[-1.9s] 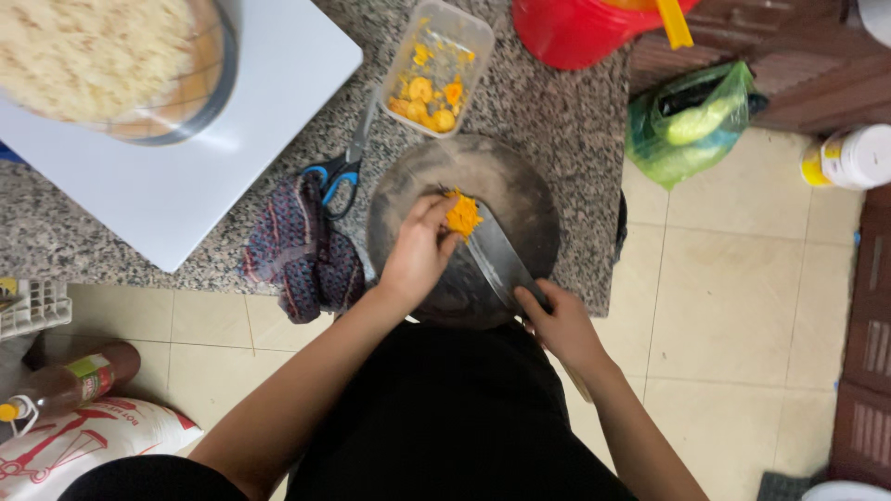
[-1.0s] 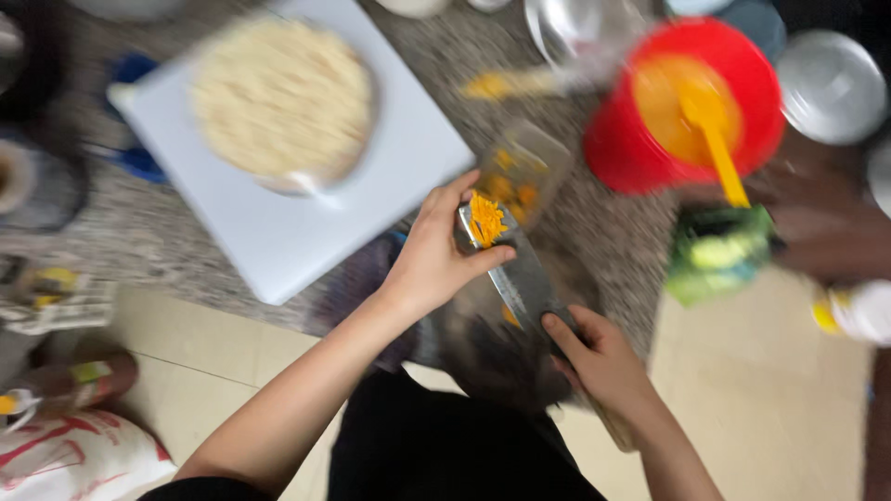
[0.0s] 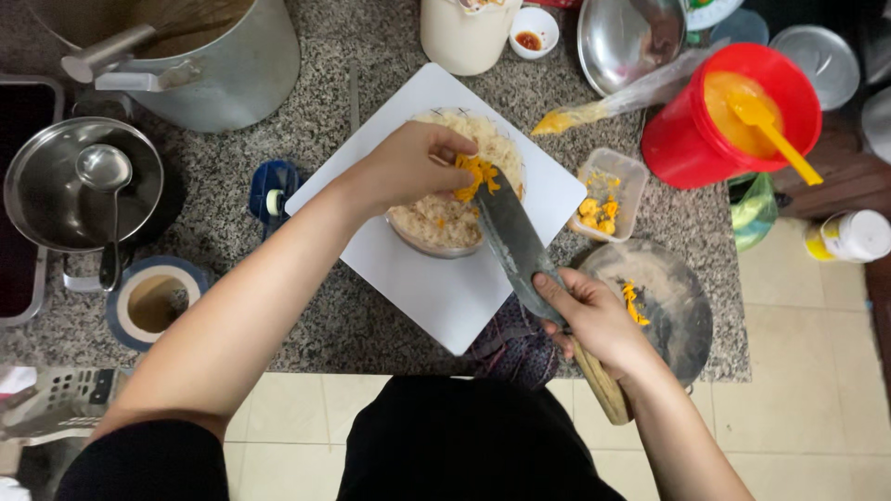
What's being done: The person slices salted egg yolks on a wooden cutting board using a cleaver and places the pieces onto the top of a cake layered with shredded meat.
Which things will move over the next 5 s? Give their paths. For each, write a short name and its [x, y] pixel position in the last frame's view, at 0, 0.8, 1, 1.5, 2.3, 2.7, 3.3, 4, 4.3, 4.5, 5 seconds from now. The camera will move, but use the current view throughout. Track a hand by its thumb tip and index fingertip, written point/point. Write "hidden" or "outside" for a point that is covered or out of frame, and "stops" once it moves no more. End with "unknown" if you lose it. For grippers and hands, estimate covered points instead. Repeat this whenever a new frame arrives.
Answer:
cleaver with wooden handle: [537, 276] [666, 357] [666, 362] [656, 359] [653, 360] [651, 359] [651, 358] [645, 359] stops
clump of chopped orange salted egg yolk: [476, 175] [620, 290] [621, 304] [620, 303] [615, 293] stops
left hand: [469, 179]/[475, 152] [610, 293]/[607, 270] [600, 303]/[604, 284] [613, 324]/[614, 288] [595, 304]/[595, 295] [594, 305]/[595, 291] [593, 308]/[592, 296] [588, 309]/[586, 300] [584, 310]/[579, 295] stops
right hand: [539, 280]/[530, 296] [671, 377]/[665, 391] [678, 387]/[676, 379] [672, 386]/[670, 372] [669, 386]/[666, 378] [666, 385]/[662, 377] [666, 386]/[662, 379] [659, 391]/[656, 379] [651, 387]/[649, 377] stops

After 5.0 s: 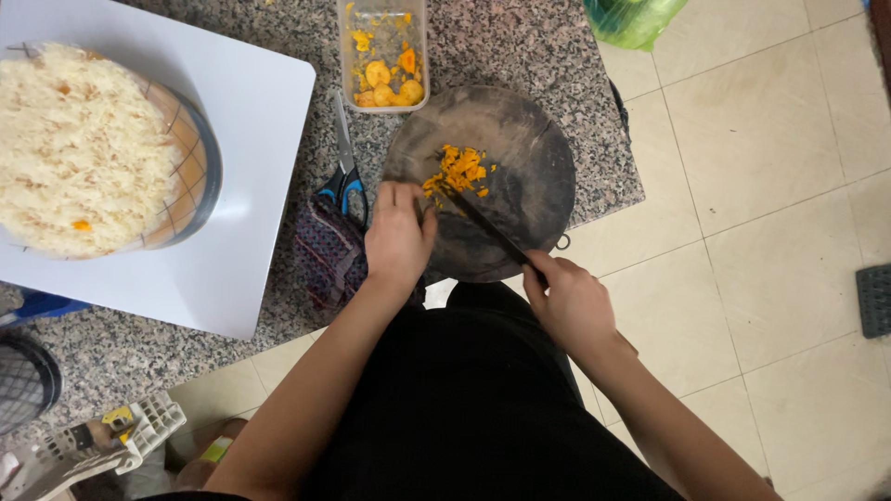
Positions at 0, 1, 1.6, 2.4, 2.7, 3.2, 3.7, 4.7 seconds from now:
cleaver with wooden handle: [510, 246] [533, 266] [559, 239] [487, 229] [329, 240] [265, 259] [283, 238] [572, 224]
left hand: [431, 210]/[420, 197] [438, 237]/[455, 184] [441, 224]/[450, 171] [349, 251]/[339, 197] [170, 285]/[120, 237] [114, 277]/[66, 240] [105, 270]/[57, 240] [456, 205]/[437, 168]
right hand: [527, 271]/[529, 259] [536, 276]/[535, 287] [562, 249]/[560, 267] [503, 246]/[506, 268] [353, 264]/[362, 271] [286, 289]/[289, 284] [310, 270]/[316, 275] [581, 235]/[581, 253]

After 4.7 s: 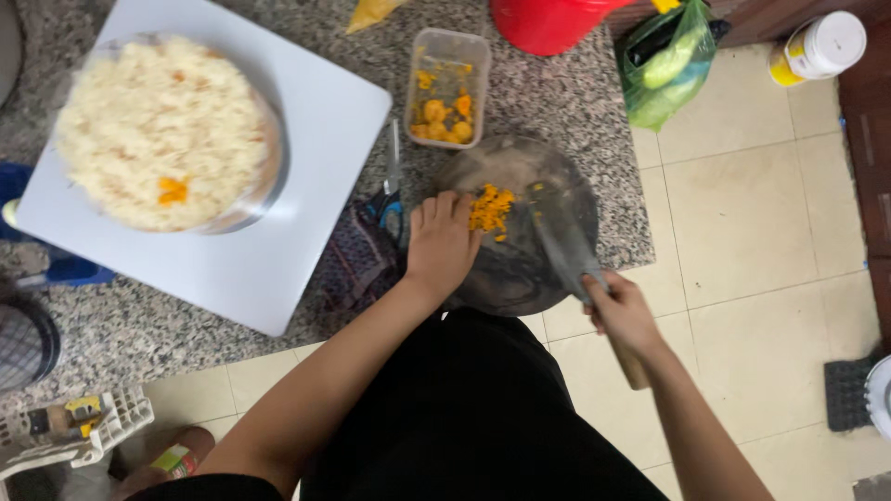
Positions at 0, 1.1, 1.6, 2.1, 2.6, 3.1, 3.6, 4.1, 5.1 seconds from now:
cleaver with wooden handle: [579, 267] [440, 227] [321, 179] [298, 163] [323, 196] [537, 237] [558, 230] [555, 266] [530, 294]
clump of chopped orange salted egg yolk: [490, 210] [490, 210] [490, 210] [490, 210] [490, 210] [490, 210] [490, 210] [482, 237] [465, 204]
left hand: [481, 236]/[467, 199] [306, 247]/[281, 193] [165, 236]/[126, 189] [172, 205]/[125, 134] [178, 179]/[136, 93] [406, 281]/[419, 226] [467, 246]/[469, 200] [458, 282]/[446, 225] [460, 298]/[456, 220]
right hand: [587, 278]/[585, 295] [455, 239]/[453, 256] [335, 195]/[347, 214] [317, 193]/[338, 192] [342, 219]/[354, 239] [542, 246]/[541, 270] [575, 253]/[578, 270] [577, 291]/[583, 306] [535, 311]/[532, 328]

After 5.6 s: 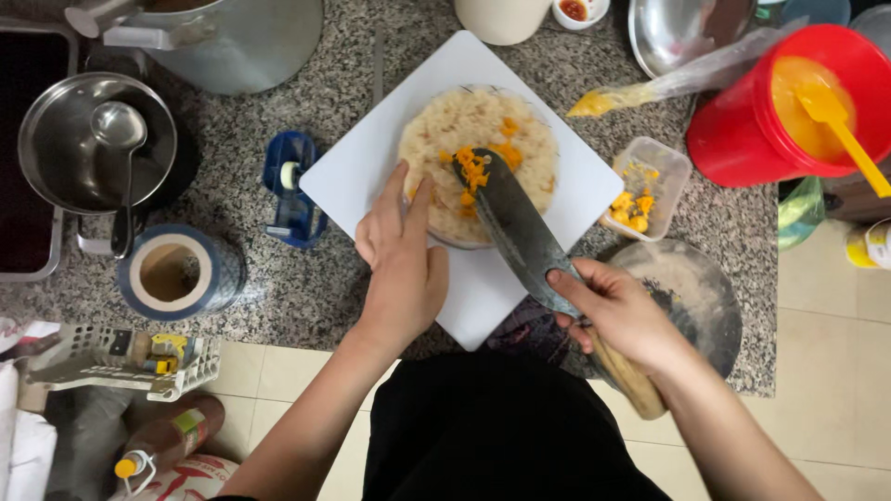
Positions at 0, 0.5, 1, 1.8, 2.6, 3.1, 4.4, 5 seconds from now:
cleaver with wooden handle: [539, 262] [540, 217] [534, 211] [534, 206] [549, 213] [555, 205] [618, 232] [704, 336]
clump of chopped orange salted egg yolk: [472, 168] [465, 119] [453, 122] [451, 115] [472, 116] [465, 104] [479, 118] [479, 118]
left hand: [429, 254]/[429, 177] [415, 228]/[409, 162] [440, 204]/[463, 145] [421, 209]/[432, 163] [429, 194]/[434, 155] [449, 156]/[464, 119] [515, 204]/[531, 156] [589, 336]/[593, 288]
right hand: [553, 279]/[549, 294] [546, 234]/[547, 254] [542, 229]/[542, 248] [545, 228]/[546, 247] [561, 237]/[559, 254] [561, 216]/[563, 241] [631, 261]/[626, 274] [717, 369]/[711, 362]

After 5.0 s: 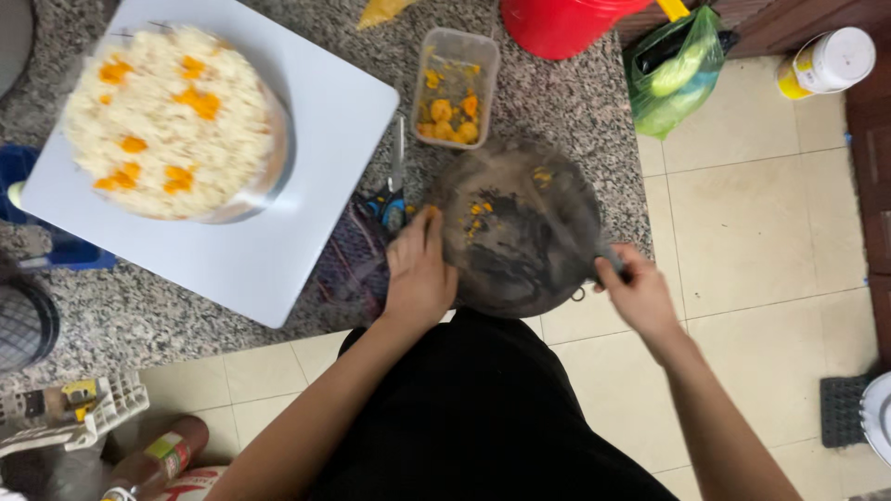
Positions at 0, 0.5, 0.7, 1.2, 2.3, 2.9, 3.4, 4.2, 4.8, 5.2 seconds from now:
cleaver with wooden handle: [582, 230] [580, 270] [571, 269] [567, 268] [568, 270] [537, 263] [548, 287] [465, 288] [466, 283] [358, 222]
left hand: [449, 268]/[437, 216] [404, 232]/[391, 201] [413, 227]/[404, 206] [416, 212]/[411, 208] [390, 204]/[386, 197] [434, 214]/[435, 198] [430, 237]/[437, 212] [437, 248]/[415, 197] [432, 247]/[394, 179] [255, 230]/[230, 166]
right hand: [598, 261]/[596, 254] [587, 289]/[587, 284] [578, 291]/[580, 285] [575, 292]/[575, 285] [576, 291]/[575, 285] [545, 288]/[553, 279] [550, 313]/[553, 306] [466, 308]/[469, 301] [465, 307]/[465, 296] [382, 266]/[389, 238]

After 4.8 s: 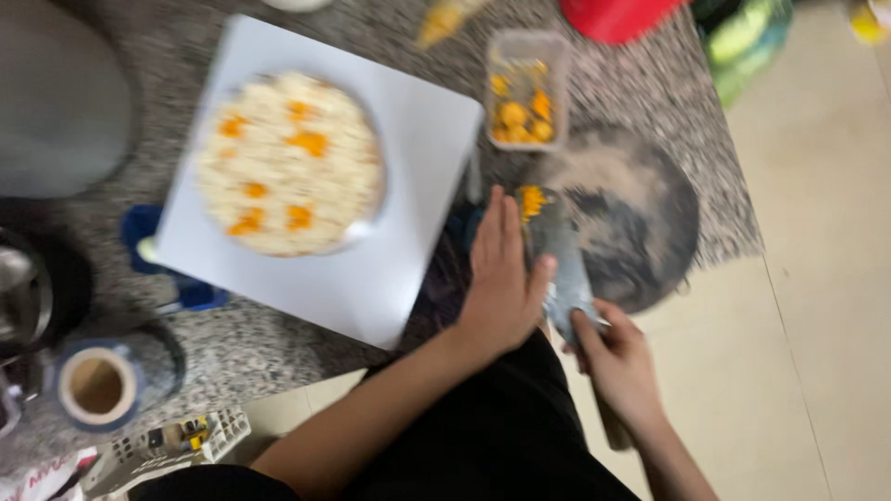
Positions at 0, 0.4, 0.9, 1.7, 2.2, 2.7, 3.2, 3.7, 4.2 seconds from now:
cleaver with wooden handle: [571, 292] [477, 245] [460, 250] [472, 226] [493, 229] [506, 263] [485, 269] [479, 289] [484, 207]
left hand: [549, 261]/[503, 199] [397, 266]/[374, 209] [338, 254]/[326, 207] [355, 259]/[346, 212] [368, 264]/[361, 219] [394, 329]/[381, 285] [413, 322]/[379, 276] [417, 326]/[369, 275] [369, 240]/[377, 169]
right hand: [576, 317]/[571, 305] [510, 286]/[509, 257] [487, 277]/[490, 254] [507, 262]/[515, 237] [529, 269]/[534, 246] [532, 290]/[531, 278] [517, 289]/[515, 270] [515, 307]/[506, 292] [516, 242]/[516, 223]

